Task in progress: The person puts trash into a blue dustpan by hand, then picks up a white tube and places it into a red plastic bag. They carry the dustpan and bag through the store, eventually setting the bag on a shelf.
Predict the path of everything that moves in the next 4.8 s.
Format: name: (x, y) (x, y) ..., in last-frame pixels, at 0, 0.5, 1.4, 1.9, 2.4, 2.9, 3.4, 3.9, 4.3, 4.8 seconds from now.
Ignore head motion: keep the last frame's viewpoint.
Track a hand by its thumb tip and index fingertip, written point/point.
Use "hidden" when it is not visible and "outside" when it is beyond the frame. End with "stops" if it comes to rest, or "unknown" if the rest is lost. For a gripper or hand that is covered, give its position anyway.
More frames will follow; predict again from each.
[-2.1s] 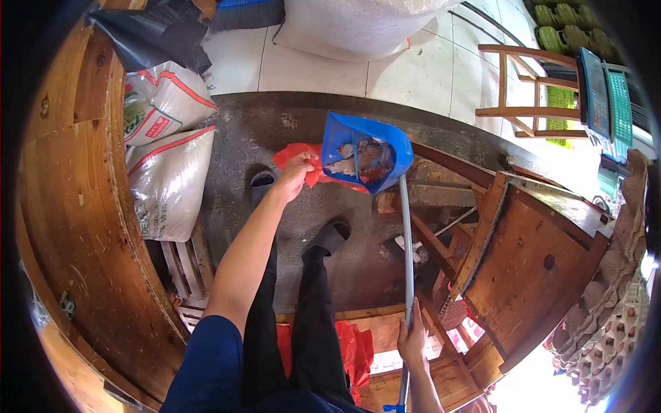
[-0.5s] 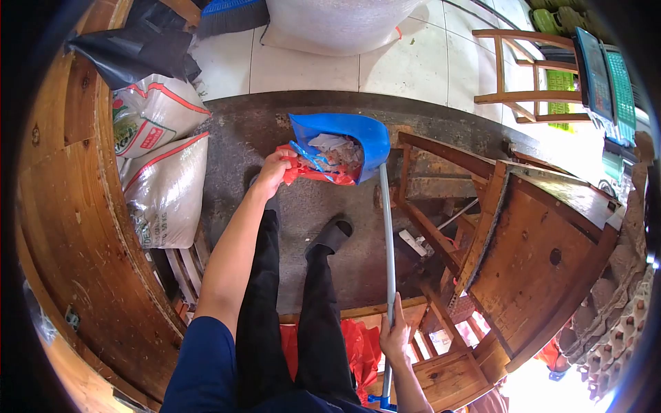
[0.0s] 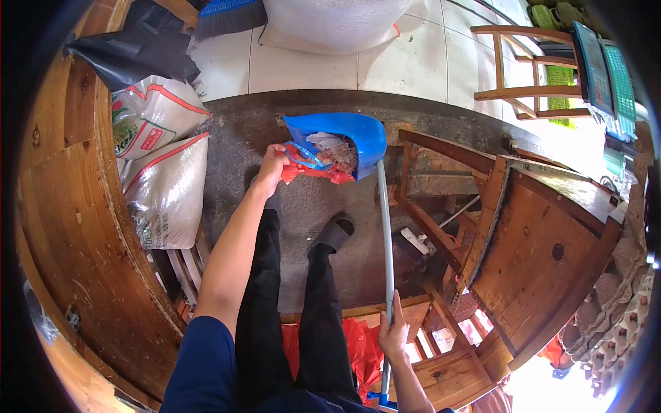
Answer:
blue long-handled dustpan: (343, 142) (340, 139) (337, 133) (336, 131) (335, 128) (334, 128) (357, 131) (375, 138) (387, 134) (393, 133)
small red plastic bag: (310, 168) (309, 167) (314, 165) (316, 167) (315, 166) (314, 167) (314, 155) (309, 156) (312, 158) (319, 157)
blue plastic strap: (308, 158) (308, 158) (308, 158) (308, 158) (308, 158) (308, 158) (308, 161) (310, 161) (319, 153) (343, 161)
left hand: (288, 158)/(290, 147) (294, 159)/(297, 155) (299, 156)/(298, 151) (297, 152)/(296, 149) (293, 154)/(297, 142) (297, 163)/(301, 152) (290, 166)/(291, 160) (271, 168)/(272, 162) (272, 162)/(274, 153) (329, 198)/(325, 183)
right hand: (386, 312)/(400, 289) (384, 309)/(397, 287) (383, 305)/(396, 283) (382, 303)/(395, 280) (382, 297)/(395, 275) (378, 296)/(390, 274) (384, 291)/(393, 271) (386, 298)/(391, 277) (389, 303)/(393, 280) (398, 297)/(401, 275)

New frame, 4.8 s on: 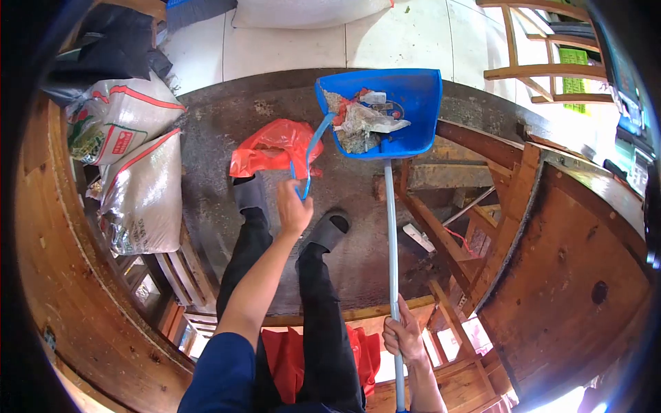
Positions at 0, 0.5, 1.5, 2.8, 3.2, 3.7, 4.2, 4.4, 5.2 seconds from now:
blue long-handled dustpan: (384, 114) (386, 113) (387, 81) (400, 98) (401, 100) (399, 101) (364, 105) (355, 124) (333, 115)
small red plastic bag: (277, 148) (277, 148) (277, 148) (277, 148) (277, 148) (274, 152) (248, 152) (208, 157) (182, 149)
blue plastic strap: (310, 154) (296, 138) (260, 110) (281, 158) (279, 154) hidden hidden hidden hidden
left hand: (311, 195)/(305, 178) (305, 171)/(299, 174) (280, 148)/(242, 114) (271, 134)/(280, 137) (284, 150)/(286, 154) (275, 154)/(277, 153) (254, 170)/(247, 161) (250, 166)/(249, 156) (252, 143)/(262, 141)
right hand: (389, 320)/(396, 292) (385, 320)/(392, 291) (407, 362)/(420, 326) (398, 353)/(410, 319) (389, 348)/(401, 317) (384, 350)/(399, 318) (398, 371)/(414, 335) (396, 395)/(407, 360) (396, 351)/(413, 320)

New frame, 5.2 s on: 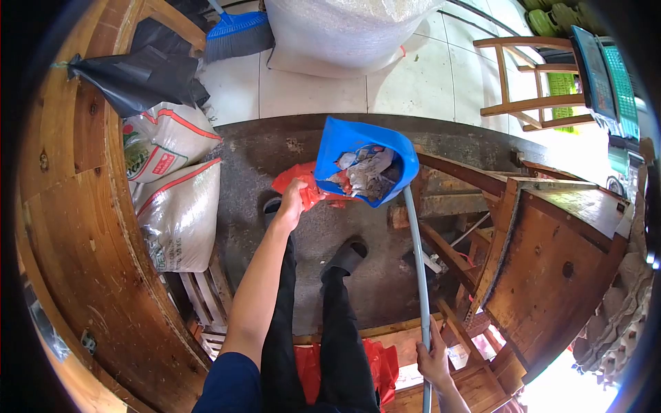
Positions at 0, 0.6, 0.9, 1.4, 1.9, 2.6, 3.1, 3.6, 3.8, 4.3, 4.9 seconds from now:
blue long-handled dustpan: (370, 160) (351, 158) (347, 155) (344, 156) (344, 152) (333, 149) (414, 117) (391, 178) (389, 210) (399, 280) (310, 268)
small red plastic bag: (305, 184) (313, 188) (317, 184) (322, 186) (322, 184) (312, 186) (310, 192) (282, 172) (256, 155) (252, 152) (252, 152)
clump of paper trash and dust: (365, 172) (351, 170) (348, 171) (344, 181) (344, 177) (322, 184) hidden hidden hidden hidden hidden
left hand: (306, 179)/(313, 178) (299, 181)/(312, 171) (297, 179)/(312, 171) (294, 180)/(309, 174) (298, 180)/(314, 173) (283, 185)/(294, 175) (266, 206)/(271, 206) (244, 166)/(246, 166) (224, 159)/(222, 159) outside outside
right hand: (422, 340)/(434, 314) (409, 331)/(423, 305) (406, 330)/(420, 304) (401, 324)/(413, 299) (394, 319)/(407, 295) (396, 313)/(407, 289) (425, 329)/(442, 306) (402, 369)/(403, 346) (384, 388)/(378, 372) (369, 335)/(360, 349) (430, 288)/(439, 283)

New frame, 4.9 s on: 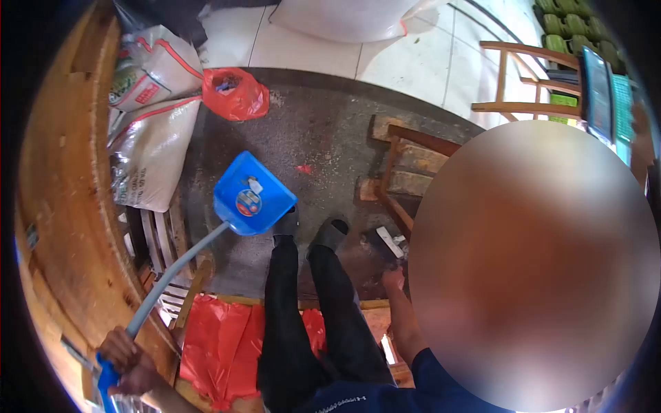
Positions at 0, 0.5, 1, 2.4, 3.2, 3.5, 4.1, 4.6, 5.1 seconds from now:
blue long-handled dustpan: (253, 194) (243, 165) (245, 162) (212, 160) (223, 180) (220, 222) (206, 268) (213, 281) (210, 291)
white brush with metal handle: (389, 243) (385, 254) (380, 265) (349, 169) (351, 131) (329, 136) (337, 140) (297, 193) (284, 209)
left hand: (112, 391)/(121, 364) (103, 307)/(121, 286) (103, 301)/(122, 284) (139, 287)/(144, 291) (148, 319)/(161, 313) (202, 362)/(207, 356) (262, 356)/(260, 355) (294, 333)/(284, 341) (273, 342)/(265, 348)
right hand: (387, 266)/(398, 264) (425, 246)/(430, 239) (389, 286)/(391, 285) (339, 201)/(338, 201) (348, 162)/(351, 157) (336, 169)/(337, 162) (354, 195)/(355, 178) (327, 241)/(327, 222) (321, 258)/(323, 237)

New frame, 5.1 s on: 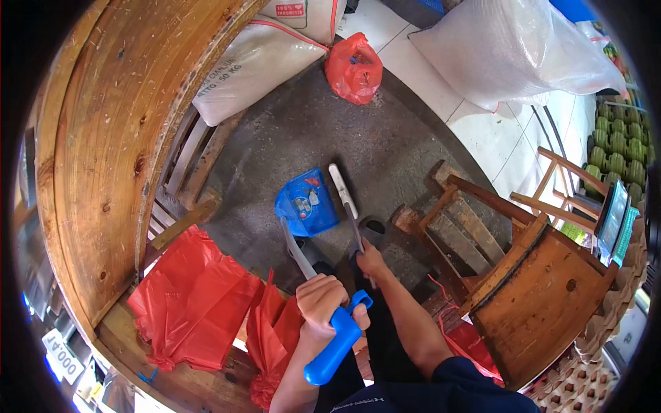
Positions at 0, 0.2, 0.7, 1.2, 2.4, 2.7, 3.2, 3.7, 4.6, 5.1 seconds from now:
blue long-handled dustpan: (306, 204) (301, 204) (283, 208) (259, 219) (198, 275) (196, 281) (196, 298) (202, 297) (202, 291) (211, 285)
white brush with metal handle: (343, 192) (380, 174) (358, 188) (318, 203) (291, 184) (267, 229) (340, 229) (283, 233) (307, 186) (292, 138)
left hand: (364, 298)/(336, 306) (351, 300)/(325, 308) (325, 308)/(303, 313) (296, 322)/(283, 323) (193, 334)/(199, 334) (194, 331)/(200, 333) (205, 350)/(211, 349) (206, 348)/(210, 347) (201, 337)/(212, 339) (220, 347)/(234, 348)
right hand: (362, 253)/(369, 236) (373, 245)/(383, 225) (349, 248)/(359, 232) (340, 263)/(341, 247) (323, 243)/(323, 226) (321, 271)/(315, 259) (340, 273)/(339, 272) (310, 278)/(309, 265) (324, 230)/(329, 222) (316, 185)/(324, 171)

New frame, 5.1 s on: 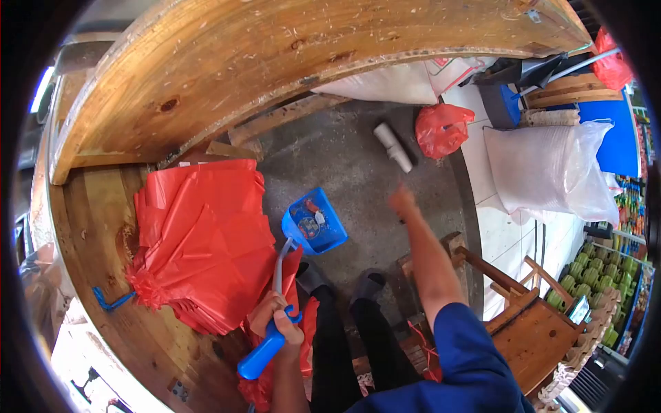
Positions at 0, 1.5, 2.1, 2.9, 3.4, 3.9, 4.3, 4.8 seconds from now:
blue long-handled dustpan: (313, 222) (350, 224) (405, 212) (540, 194) (544, 165) (540, 160) (542, 187) (540, 215)
white brush with metal handle: (395, 149) (375, 197) (489, 222) (496, 230) (489, 222) (470, 223) (463, 234) (402, 319)
left hand: (281, 304)/(283, 313) (292, 287)/(287, 296) (264, 263)/(261, 277) (547, 159)/(541, 161) (549, 162)/(539, 162) (543, 173)/(534, 158) (540, 194)/(537, 174) (543, 188)/(534, 184)
right hand: (393, 196)/(400, 189) (389, 243)/(388, 235) (470, 261)/(467, 259) (479, 241)/(475, 241) (468, 240)/(467, 241) (445, 234)/(446, 235) (443, 296)/(435, 291) (396, 333)/(395, 331)

